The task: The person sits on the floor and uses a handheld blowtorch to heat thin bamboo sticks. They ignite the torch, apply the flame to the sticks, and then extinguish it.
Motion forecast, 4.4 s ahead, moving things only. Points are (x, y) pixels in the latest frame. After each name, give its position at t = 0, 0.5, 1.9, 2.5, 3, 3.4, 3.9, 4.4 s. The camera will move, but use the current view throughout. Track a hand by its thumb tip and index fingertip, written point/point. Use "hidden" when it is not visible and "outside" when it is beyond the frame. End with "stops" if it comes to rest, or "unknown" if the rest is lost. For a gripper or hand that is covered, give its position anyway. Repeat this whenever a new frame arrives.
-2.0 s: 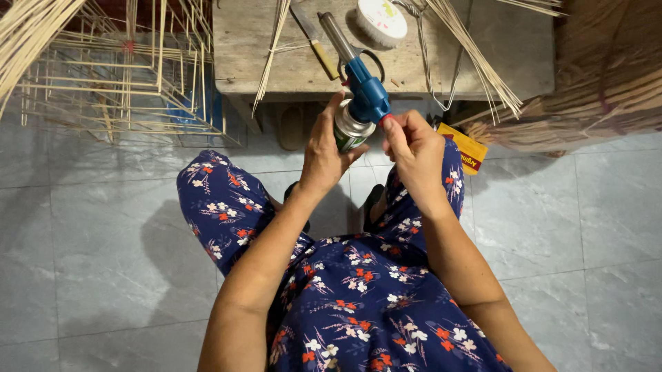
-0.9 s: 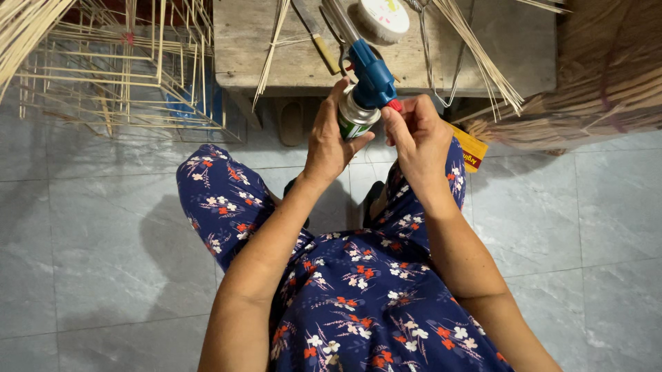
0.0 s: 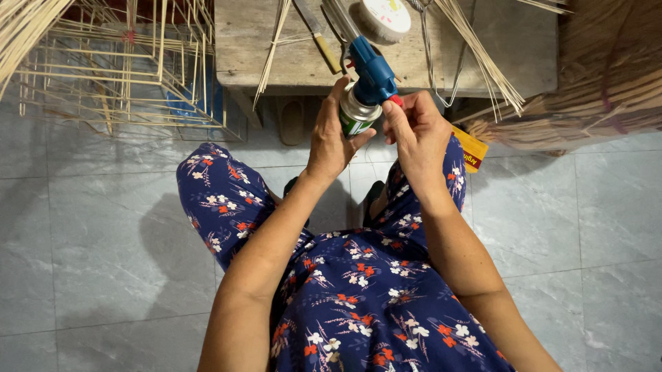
right hand: (388, 103)/(393, 110) (388, 102)/(392, 110) (389, 106)/(400, 103) (390, 104)/(404, 104) (393, 109)/(408, 104) (396, 111)/(416, 100) (395, 111)/(414, 104) (399, 110)/(416, 106)

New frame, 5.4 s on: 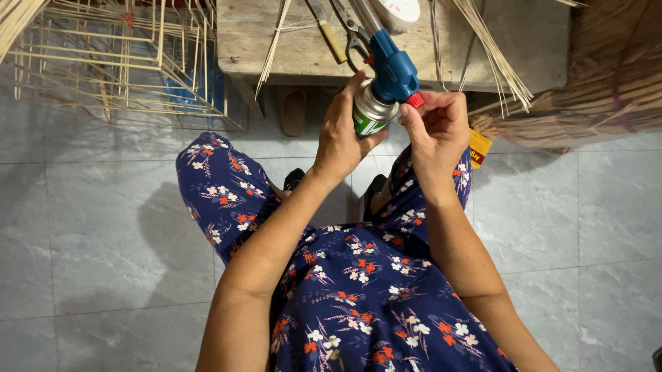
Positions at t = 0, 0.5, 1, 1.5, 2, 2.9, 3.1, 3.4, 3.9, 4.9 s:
blue blowtorch on gas canister: (385, 84) (385, 82) (384, 80) (384, 80) (383, 79) (317, 16) (325, 13) (326, 18) (322, 24) (317, 12)
bundle of long thin bamboo sticks: (487, 41) (487, 41) (487, 41) (487, 41) (487, 41) (487, 41) (487, 41) (487, 41) (490, 33) (514, 32)
left hand: (386, 132)/(357, 72) (386, 131)/(358, 71) (387, 132)/(358, 71) (387, 131)/(357, 69) (387, 130)/(353, 67) (337, 52)/(299, 0) (341, 49)/outside (344, 52)/outside (336, 62)/(297, 10) (300, 108)/(272, 74)
right hand: (404, 105)/(424, 100) (404, 105)/(424, 99) (405, 104)/(423, 97) (404, 101)/(423, 95) (405, 104)/(423, 93) (452, 109)/(452, 106) (492, 96)/(495, 89) (504, 82)/(530, 68) (507, 69)/(517, 67) (511, 85)/(508, 87)

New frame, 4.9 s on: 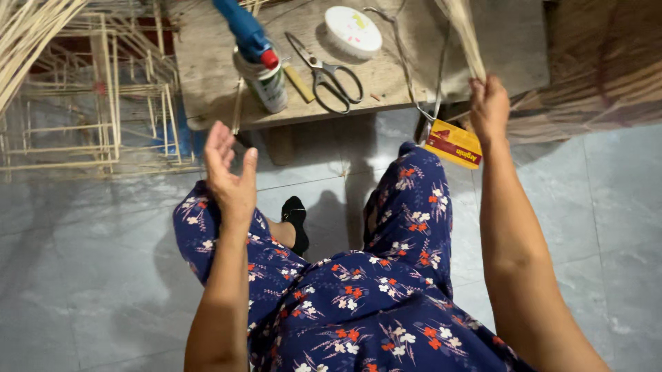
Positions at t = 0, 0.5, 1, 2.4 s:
bundle of long thin bamboo sticks: (464, 31) (457, 7) (376, 54) (349, 117)
left hand: (253, 151)/(219, 126) (259, 157)/(245, 138) (294, 162)/(293, 144) (318, 195)/(328, 191)
right hand: (475, 82)/(474, 84) (432, 21)/(419, 21) (353, 119)/(345, 127) (384, 145)/(376, 139)

